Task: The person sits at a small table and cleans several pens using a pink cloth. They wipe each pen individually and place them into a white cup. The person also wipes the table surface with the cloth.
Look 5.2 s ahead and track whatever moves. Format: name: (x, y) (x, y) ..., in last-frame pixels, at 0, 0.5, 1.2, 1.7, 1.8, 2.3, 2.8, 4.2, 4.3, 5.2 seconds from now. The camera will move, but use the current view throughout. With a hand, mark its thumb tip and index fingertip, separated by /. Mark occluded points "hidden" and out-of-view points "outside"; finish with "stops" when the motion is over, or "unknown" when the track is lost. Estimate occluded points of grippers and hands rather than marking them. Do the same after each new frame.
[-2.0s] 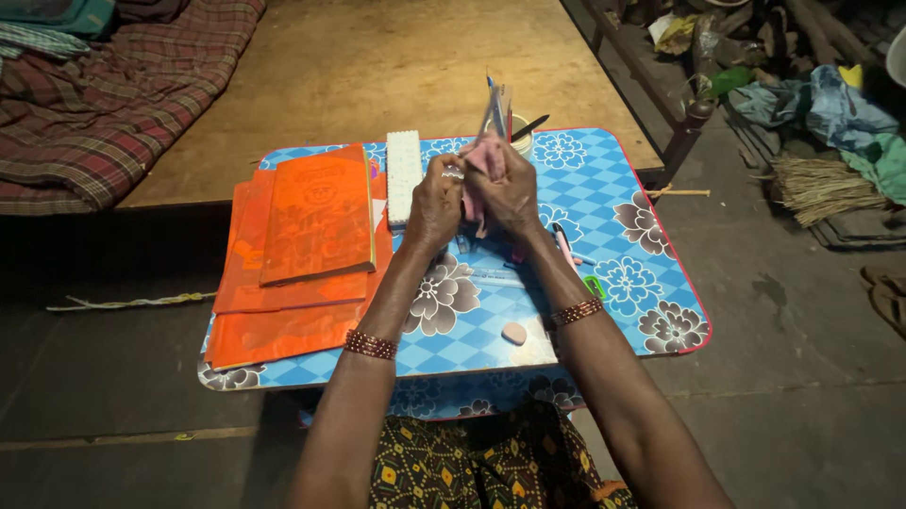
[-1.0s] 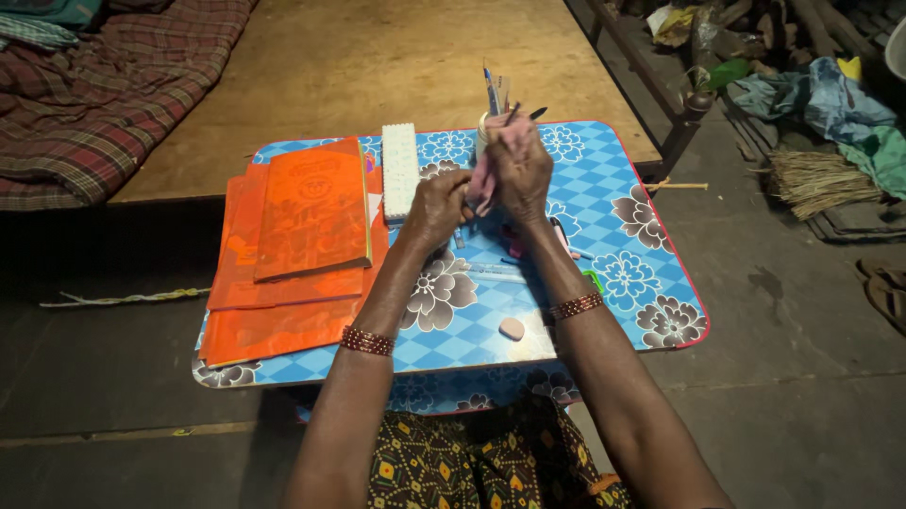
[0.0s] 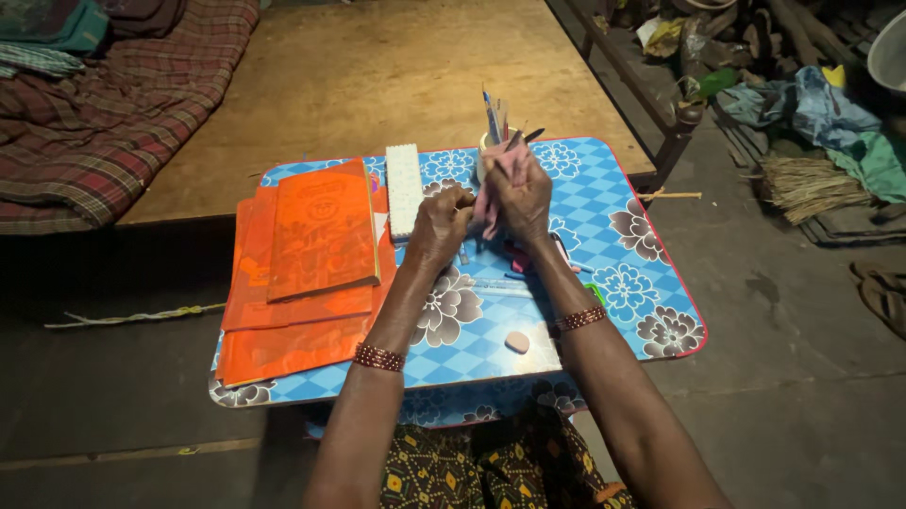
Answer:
pink cloth: (498, 177) (482, 191) (465, 207) (468, 204) (485, 191) (563, 158) (565, 161) (517, 186) (514, 192) (489, 210)
dark gray pencil: (503, 153) (480, 155) (434, 167) (412, 149) (417, 132) (499, 117) hidden hidden hidden hidden
red pen: hidden hidden hidden hidden hidden (538, 247) (538, 247) (501, 191) (500, 190) hidden
left hand: (469, 207)/(471, 200) (443, 179)/(446, 164) (436, 167)/(437, 163) (428, 157)/(417, 148) (435, 140)/(425, 128) (502, 133)/(499, 106) (517, 226)/(520, 217) (490, 192)/(489, 185) (486, 185)/(487, 179) (479, 175)/(481, 171)
right hand: (488, 161)/(496, 156) (474, 185)/(471, 174) (452, 207)/(458, 198) (457, 197)/(460, 199) (476, 175)/(476, 180) (561, 139)/(570, 137) (560, 137)/(562, 140) (520, 165)/(511, 166) (520, 162)/(510, 160) (483, 200)/(479, 175)

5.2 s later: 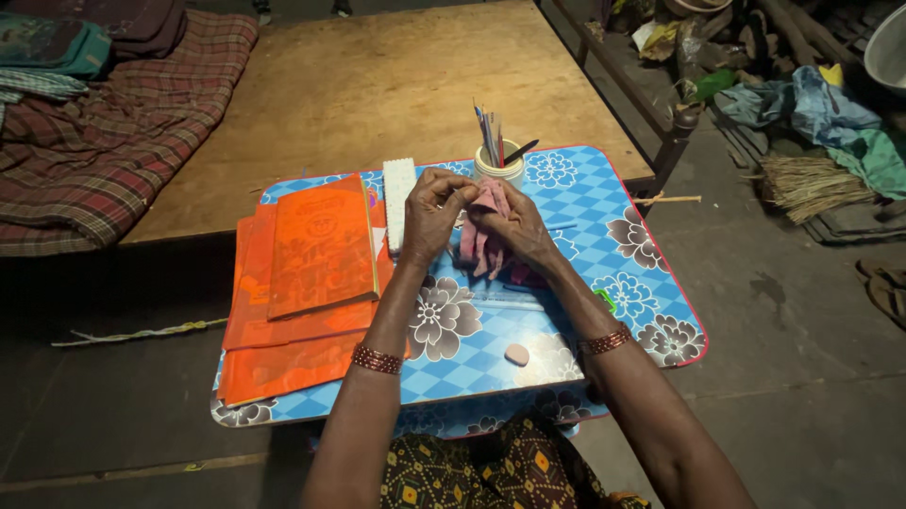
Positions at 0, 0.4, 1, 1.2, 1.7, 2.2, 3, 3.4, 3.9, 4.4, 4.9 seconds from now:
left hand: (473, 190)/(474, 185) (464, 184)/(471, 181) (444, 174)/(446, 165) (461, 185)/(465, 174) (444, 172)/(444, 163) (462, 182)/(452, 178) (472, 186)/(470, 178) (467, 186)/(471, 170) (451, 177)/(452, 166) (463, 187)/(465, 175) (467, 188)/(468, 174)
right hand: (477, 214)/(473, 189) (468, 223)/(464, 198) (459, 231)/(459, 212) (466, 222)/(465, 195) (464, 228)/(462, 210) (464, 227)/(463, 207) (469, 220)/(470, 187) (470, 218)/(469, 188) (466, 224)/(466, 204) (468, 222)/(468, 196) (467, 221)/(468, 192)

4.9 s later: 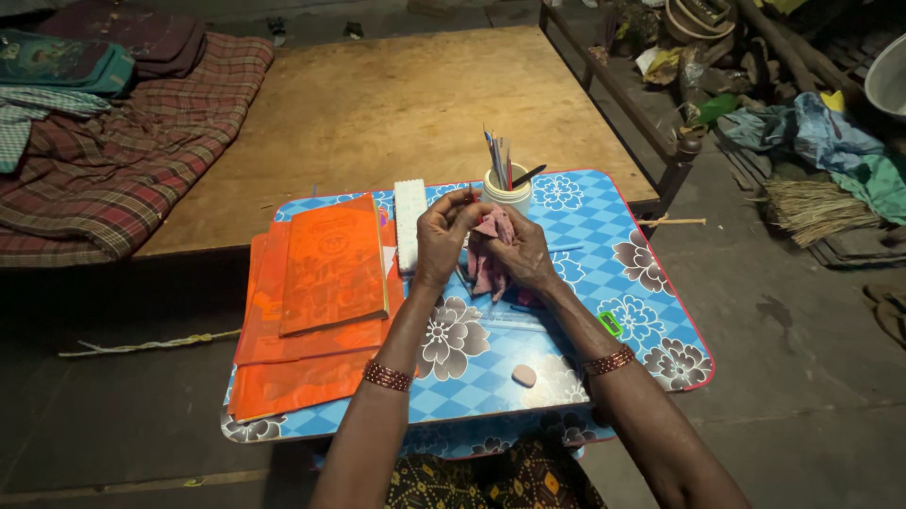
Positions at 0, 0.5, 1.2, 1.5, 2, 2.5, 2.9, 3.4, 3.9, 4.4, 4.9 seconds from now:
pink cloth: (490, 247) (488, 244) (492, 241) (492, 243) (491, 241) (491, 240) (488, 245) (488, 246) (496, 236) (503, 232) (518, 219)
red pen: (474, 205) (471, 204) hidden hidden hidden (479, 208) (474, 210) (467, 196) (441, 189) (501, 205) (510, 214)
left hand: (478, 207)/(478, 193) (468, 203)/(472, 188) (481, 212)/(484, 204) (485, 214)/(486, 208) (480, 212)/(481, 206) (484, 208)/(482, 199) (467, 199)/(471, 183) (476, 204)/(481, 193) (447, 194)/(438, 178) (486, 218)/(486, 212) (487, 229)/(493, 220)
right hand: (477, 238)/(478, 209) (480, 239)/(480, 212) (481, 233)/(484, 208) (485, 236)/(485, 208) (478, 237)/(481, 210) (480, 236)/(481, 209) (476, 238)/(478, 216) (476, 241)/(478, 220) (490, 228)/(489, 210) (506, 207)/(498, 200) (526, 194)/(522, 192)

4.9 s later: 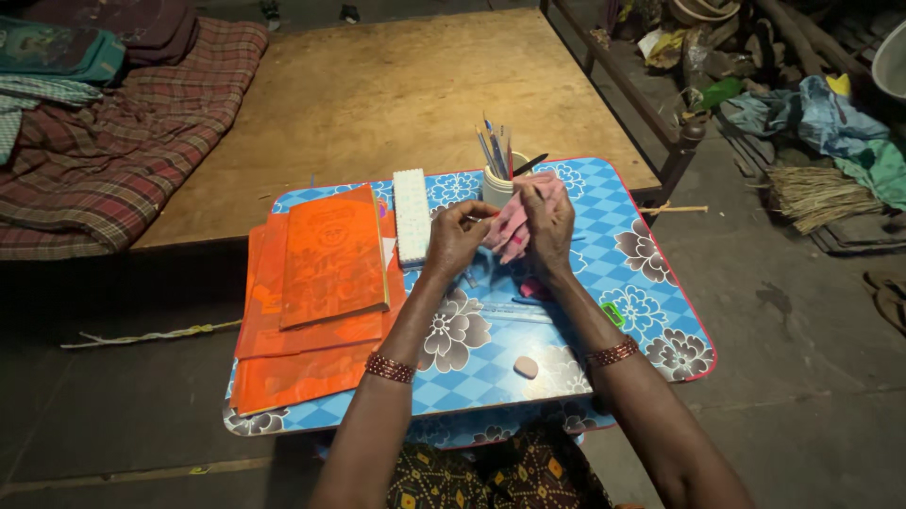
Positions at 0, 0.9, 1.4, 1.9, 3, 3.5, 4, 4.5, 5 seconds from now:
pink cloth: (521, 212) (501, 201) (499, 216) (516, 209) (514, 207) (500, 218) (527, 199) (508, 216) (515, 210)
red pen: (512, 206) (502, 171) (506, 184) (508, 195) (513, 189) (507, 185) (503, 204) (512, 182) (518, 181)
left hand: (489, 222)/(495, 213) (481, 212)/(494, 215) (477, 209)/(480, 202) (487, 224)/(495, 221) (487, 225)/(503, 227) (481, 219)/(489, 208) stops
right hand: (529, 186)/(525, 184) (496, 175)/(500, 172) (489, 202)/(493, 187) (512, 190)/(514, 188) (505, 190)/(510, 177) (487, 206)/(494, 188) (517, 178)/(524, 172) (494, 203)/(498, 190) (504, 189)/(510, 180)

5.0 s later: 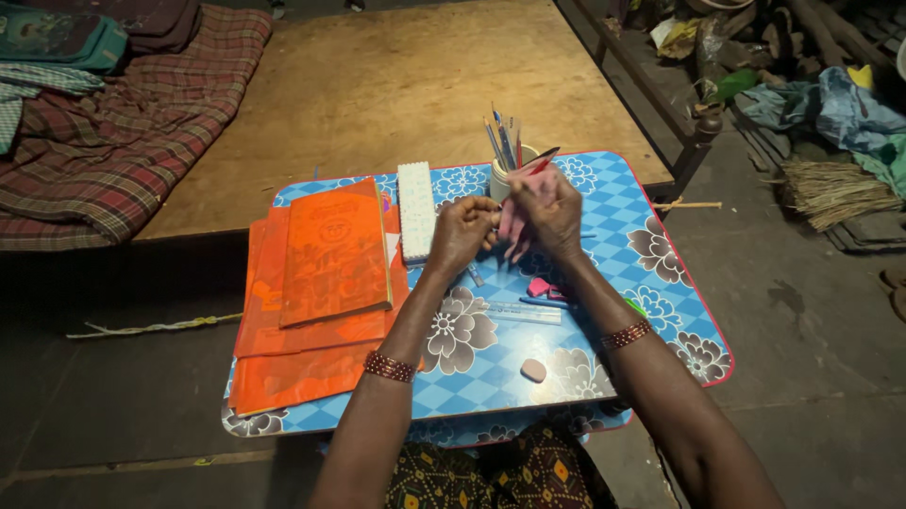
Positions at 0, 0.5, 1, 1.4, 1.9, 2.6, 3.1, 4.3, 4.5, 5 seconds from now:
pink cloth: (525, 206) (537, 193) (525, 204) (507, 219) (527, 204) (498, 230) (496, 231) (524, 202) (516, 209) (522, 204)
red pen: (528, 177) (519, 200) (530, 174) (517, 179) (529, 181) (499, 194) (477, 203) (472, 189) (508, 194) (510, 198)
left hand: (497, 214)/(499, 211) (498, 216)/(507, 231) (496, 216)/(496, 210) (484, 216)/(485, 209) (495, 215)/(503, 206) (491, 197)/(495, 187) (468, 185)/(472, 177) (469, 188)/(483, 182) (493, 209)/(496, 204) (492, 209)/(497, 204)
right hand: (514, 185)/(520, 176) (529, 169)/(534, 162) (518, 181)/(521, 178) (493, 203)/(499, 191) (520, 182)/(528, 171) (486, 227)/(481, 204) (486, 233)/(481, 220) (518, 183)/(515, 181) (529, 177)/(507, 182) (520, 179)/(509, 179)

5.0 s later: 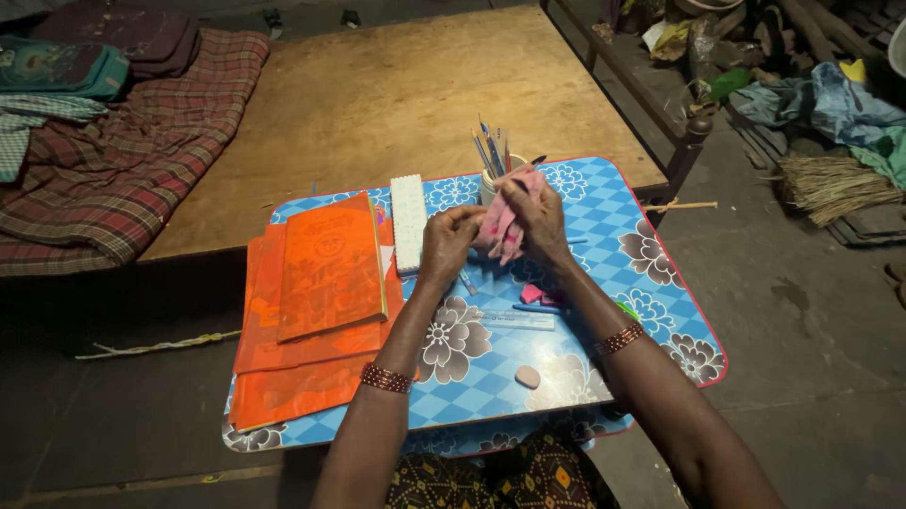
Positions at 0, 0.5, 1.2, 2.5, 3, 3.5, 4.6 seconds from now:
pink cloth: (511, 211) (491, 236) (552, 190) (588, 175) (533, 200) (496, 231) (510, 220)
red pen: (498, 205) (488, 182) (471, 147) (516, 160) stops
blue pen: (573, 240) (573, 240) (573, 240) (481, 232) (477, 235) (482, 233) (516, 173)
left hand: (482, 216)/(488, 211) (486, 207)/(479, 186) (454, 135)/(453, 127) (491, 218)/(488, 215) (470, 192)/(474, 190) (473, 195)/(478, 194) (483, 220)/(481, 215)
right hand: (508, 186)/(498, 186) (484, 220)/(478, 201) (548, 165)/(554, 168) (595, 148)/(596, 148) (538, 169)/(547, 157) (478, 224)/(478, 205) (492, 201)/(497, 189)

